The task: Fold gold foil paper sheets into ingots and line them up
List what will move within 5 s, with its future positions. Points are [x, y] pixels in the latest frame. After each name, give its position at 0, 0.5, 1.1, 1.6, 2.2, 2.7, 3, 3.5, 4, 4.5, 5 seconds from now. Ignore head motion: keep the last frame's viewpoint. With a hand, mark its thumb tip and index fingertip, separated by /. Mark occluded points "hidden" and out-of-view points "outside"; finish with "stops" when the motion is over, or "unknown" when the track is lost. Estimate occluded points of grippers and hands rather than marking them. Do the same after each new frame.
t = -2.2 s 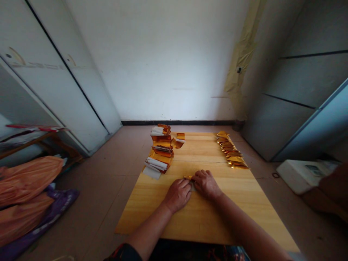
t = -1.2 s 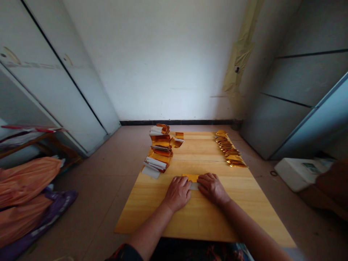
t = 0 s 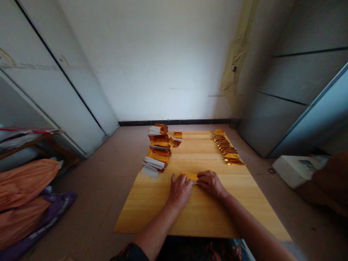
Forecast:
gold foil paper sheet: [192, 178] [190, 176] [190, 177] [191, 177] [191, 175] [192, 174] [191, 175] [189, 172] [187, 175] [187, 176] [193, 177]
left hand: [190, 186]/[192, 185] [188, 189]/[192, 185] [189, 190]/[193, 186] [190, 190]/[193, 187] [190, 187]/[192, 186] [189, 179]/[189, 179] [187, 178]/[189, 177] [183, 179]/[190, 179] [182, 182]/[188, 183] [184, 187]/[190, 187] [188, 188]/[193, 190]
right hand: [199, 183]/[197, 183] [197, 179]/[197, 180] [199, 179]/[198, 179] [199, 178]/[197, 178] [196, 178]/[197, 178] [199, 176]/[196, 175] [200, 176]/[196, 175] [198, 180]/[193, 179] [194, 187]/[190, 184] [192, 188]/[189, 185] [197, 190]/[194, 189]

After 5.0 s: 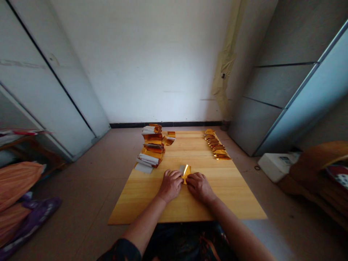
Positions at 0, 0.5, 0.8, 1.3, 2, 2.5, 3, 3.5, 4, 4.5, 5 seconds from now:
right hand: [189, 184]/[186, 184] [189, 185]/[189, 183] [189, 183]/[188, 182] [189, 177]/[190, 179] [189, 175]/[190, 176] [190, 176]/[190, 176] [190, 176]/[190, 176] [189, 179]/[188, 181] [192, 181]/[191, 181] [192, 179]/[192, 182] [193, 178]/[194, 182]

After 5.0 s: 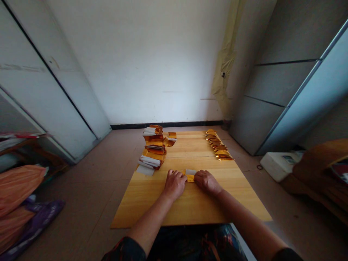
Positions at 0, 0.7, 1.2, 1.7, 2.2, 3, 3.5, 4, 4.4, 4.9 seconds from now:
left hand: [184, 180]/[185, 181] [185, 178]/[185, 181] [185, 178]/[185, 181] [188, 184]/[190, 181] [187, 185]/[188, 183] [191, 189]/[192, 180] [192, 189]/[192, 179] [182, 178]/[183, 178] stops
right hand: [195, 179]/[196, 183] [191, 179]/[193, 183] [195, 178]/[195, 180] [195, 176]/[195, 178] [193, 173]/[194, 175] [192, 174]/[194, 174] [195, 175]/[194, 172] [192, 176]/[191, 179] [188, 187]/[187, 188] [188, 182]/[187, 182]

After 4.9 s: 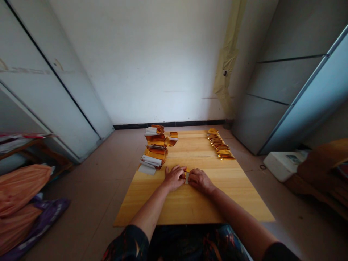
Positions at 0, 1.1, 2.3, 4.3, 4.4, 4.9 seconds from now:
gold foil paper sheet: [186, 175] [186, 175] [188, 174] [192, 172] stops
right hand: [189, 181]/[189, 182] [188, 178]/[188, 179] [196, 175]/[192, 173] [196, 178]/[195, 178] [196, 179]/[195, 177] [196, 176]/[194, 173]

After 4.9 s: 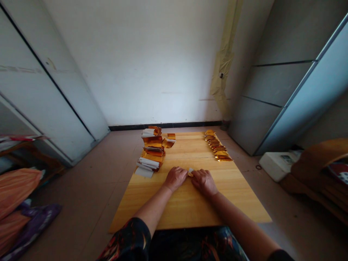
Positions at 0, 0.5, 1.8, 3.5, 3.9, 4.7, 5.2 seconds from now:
left hand: [187, 174]/[187, 176] [184, 171]/[188, 170] stops
right hand: [194, 178]/[192, 175] [196, 172]/[194, 173] [195, 170]/[195, 171] [185, 172]/[192, 168] [190, 174]/[193, 169] [202, 171]/[201, 170] [186, 171]/[187, 169]

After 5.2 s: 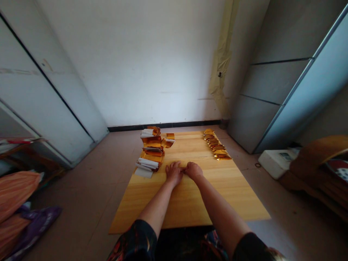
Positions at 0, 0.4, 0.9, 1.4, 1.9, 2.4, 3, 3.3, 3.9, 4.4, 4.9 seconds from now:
gold foil paper sheet: [184, 170] [187, 170] [190, 170] [190, 169] [187, 171] [186, 171] [186, 171] [185, 171] [187, 171] [188, 172] [208, 166]
right hand: [186, 170]/[187, 168] [190, 172]/[190, 169] [196, 172]/[194, 171] [194, 170]/[194, 172] [192, 171]/[192, 171] [191, 170]/[191, 172] [190, 170]/[190, 172] [189, 170]/[190, 172] [193, 170]/[193, 172] [194, 171]/[194, 172] [213, 165]/[214, 169]

